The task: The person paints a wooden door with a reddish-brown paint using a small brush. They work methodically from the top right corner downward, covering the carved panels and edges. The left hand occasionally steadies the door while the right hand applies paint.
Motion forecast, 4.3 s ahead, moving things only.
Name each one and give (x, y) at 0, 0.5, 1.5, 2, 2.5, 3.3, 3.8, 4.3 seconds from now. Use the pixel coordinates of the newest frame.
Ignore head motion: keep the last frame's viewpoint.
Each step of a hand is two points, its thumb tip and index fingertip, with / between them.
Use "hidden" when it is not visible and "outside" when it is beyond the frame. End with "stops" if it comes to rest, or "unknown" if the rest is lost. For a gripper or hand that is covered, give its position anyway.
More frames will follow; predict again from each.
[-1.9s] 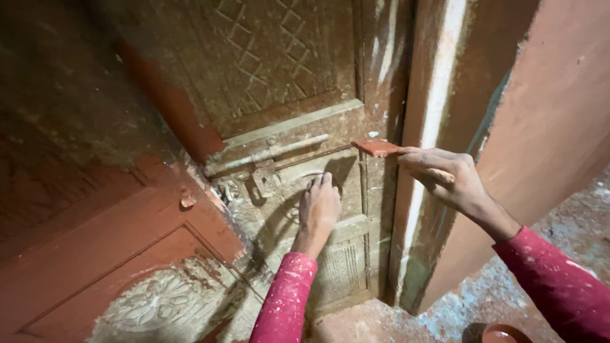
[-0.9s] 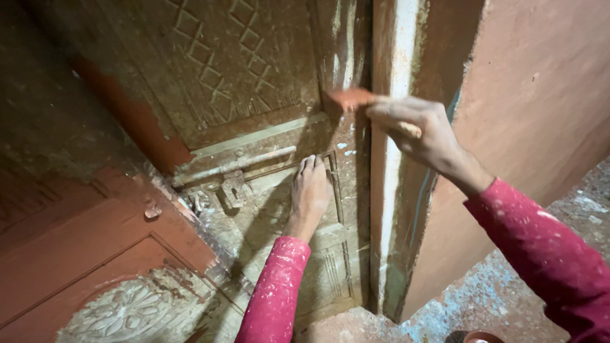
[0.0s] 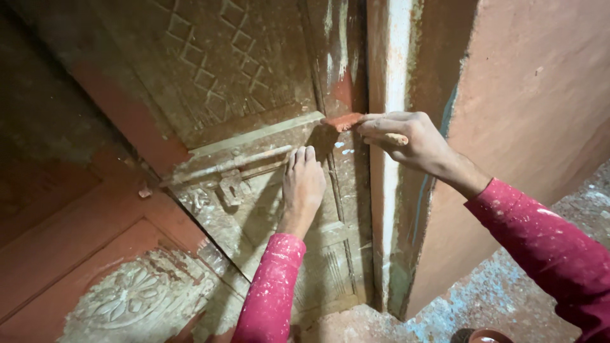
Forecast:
small paintbrush with wooden handle: (362, 123) (366, 102) (354, 135) (350, 126) (353, 85) (371, 84) (381, 93) (381, 120)
left hand: (317, 162)/(310, 147) (315, 161)/(312, 147) (317, 162)/(313, 141) (310, 157)/(306, 145) (313, 159)/(310, 144) (335, 150)/(333, 137) (339, 144)/(338, 129) (450, 207)/(441, 182)
right hand: (373, 141)/(360, 128) (377, 127)/(364, 118) (365, 160)/(347, 143) (366, 155)/(348, 140) (363, 113)/(357, 97) (388, 114)/(376, 101) (390, 119)/(381, 104) (395, 143)/(382, 128)

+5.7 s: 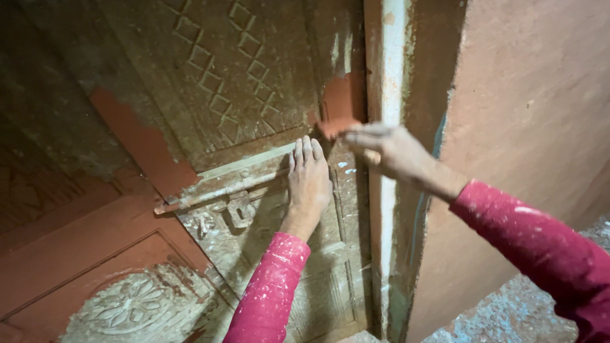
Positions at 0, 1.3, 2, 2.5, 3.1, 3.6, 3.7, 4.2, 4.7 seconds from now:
small paintbrush with wooden handle: (351, 134) (339, 151) (336, 147) (331, 132) (321, 101) (319, 121) (315, 104) (317, 149) (311, 147)
left hand: (324, 173)/(312, 138) (303, 169)/(291, 143) (312, 181)/(289, 147) (301, 171)/(290, 147) (297, 172)/(284, 147) (296, 168)/(280, 145) (295, 170)/(281, 150) (283, 170)/(271, 147) (279, 177)/(269, 151)
right hand: (359, 155)/(344, 143) (347, 169)/(335, 154) (346, 160)/(341, 149) (339, 154)/(329, 134) (330, 126)/(319, 112) (323, 141)/(313, 132) (327, 129)/(315, 114) (323, 171)/(311, 161) (330, 175)/(311, 162)

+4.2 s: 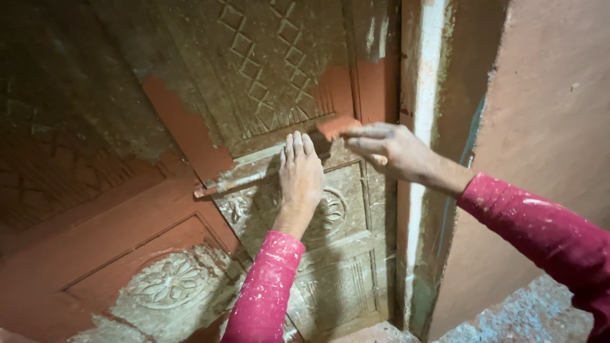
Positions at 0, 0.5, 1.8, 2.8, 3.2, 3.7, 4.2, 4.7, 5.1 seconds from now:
small paintbrush with wooden handle: (351, 134) (345, 132) (323, 125) (318, 126) (317, 126) (324, 95) (312, 111) (311, 144) (292, 94)
left hand: (314, 156)/(302, 134) (310, 163)/(300, 139) (298, 164)/(289, 136) (295, 168)/(288, 140) (296, 164)/(287, 137) (299, 153)/(288, 128) (283, 155)/(276, 133) (277, 159)/(267, 133) (275, 166)/(269, 149)
right hand: (357, 157)/(345, 146) (364, 160)/(345, 147) (326, 149)/(313, 138) (320, 144)/(310, 135) (321, 151)/(307, 140) (340, 124)/(324, 110) (323, 133)/(309, 123) (325, 169)/(309, 158) (308, 121)/(295, 111)

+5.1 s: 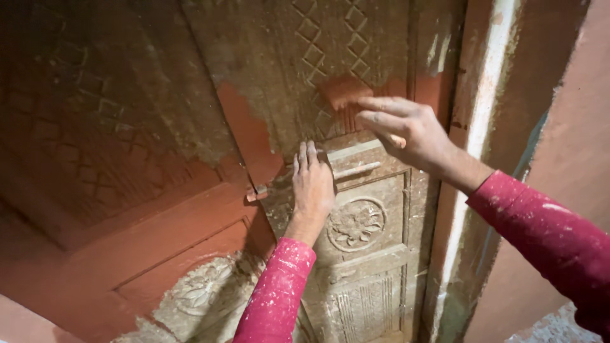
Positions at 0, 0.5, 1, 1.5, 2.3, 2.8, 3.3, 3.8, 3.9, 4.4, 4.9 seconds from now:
small paintbrush with wooden handle: (360, 103) (353, 122) (346, 159) (343, 149) (340, 162) (329, 138) (316, 121) (323, 164) (321, 151) (323, 168) (332, 127)
left hand: (324, 174)/(319, 157) (318, 167)/(309, 141) (309, 171)/(302, 144) (307, 169)/(301, 142) (305, 163)/(298, 140) (296, 169)/(288, 146) (293, 174)/(287, 151) (286, 168)/(277, 143) (286, 171)/(279, 145) (287, 168)/(280, 144) (293, 170)/(285, 145)
right hand: (373, 129)/(363, 119) (361, 139)/(351, 134) (358, 179)/(339, 172) (351, 171)/(335, 162) (359, 187)/(340, 174) (334, 160)/(321, 148) (335, 142)/(314, 129) (332, 183)/(318, 174) (327, 167)/(318, 160) (331, 191)/(316, 181) (337, 147)/(328, 139)

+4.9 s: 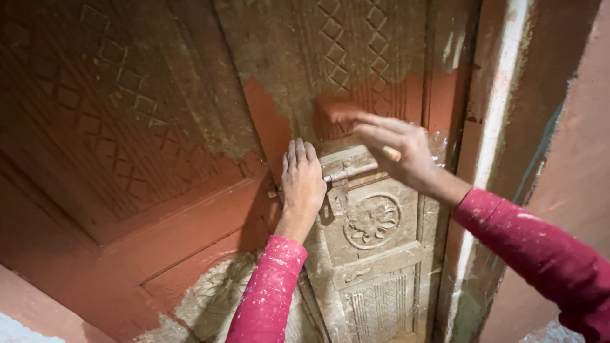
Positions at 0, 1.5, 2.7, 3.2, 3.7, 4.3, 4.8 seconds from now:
small paintbrush with wooden handle: (356, 121) (428, 116) (422, 103) (426, 105) (429, 70) (433, 109) (443, 125)
left hand: (312, 166)/(305, 142) (343, 154)/(334, 131) (348, 147)/(342, 124) (359, 143)/(354, 119) (371, 149)/(359, 121) (376, 144)/(369, 119) (383, 142)/(378, 118)
right hand: (361, 140)/(352, 133) (431, 129)/(431, 117) (427, 112)/(425, 101) (431, 120)/(426, 112) (439, 91)/(434, 79) (439, 126)/(432, 119) (452, 143)/(443, 131)

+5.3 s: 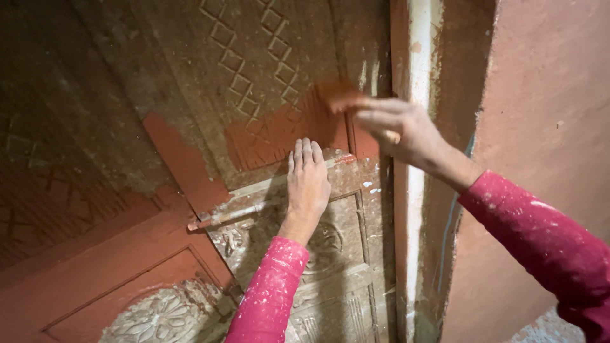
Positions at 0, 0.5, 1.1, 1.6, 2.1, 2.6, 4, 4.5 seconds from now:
small paintbrush with wooden handle: (358, 108) (362, 92) (383, 93) (388, 127) (392, 108) (402, 70) (405, 93) (407, 121)
left hand: (319, 168)/(312, 141) (333, 171)/(319, 144) (334, 160)/(328, 136) (339, 165)/(335, 139) (349, 150)/(341, 123) (357, 152)/(348, 119) (356, 151)/(349, 125) (358, 154)/(352, 129)
right hand: (365, 126)/(355, 122) (371, 107)/(360, 101) (395, 113)/(385, 107) (401, 147)/(390, 136) (403, 135)/(393, 122) (411, 98)/(403, 85) (406, 108)/(406, 95) (409, 127)/(399, 118)

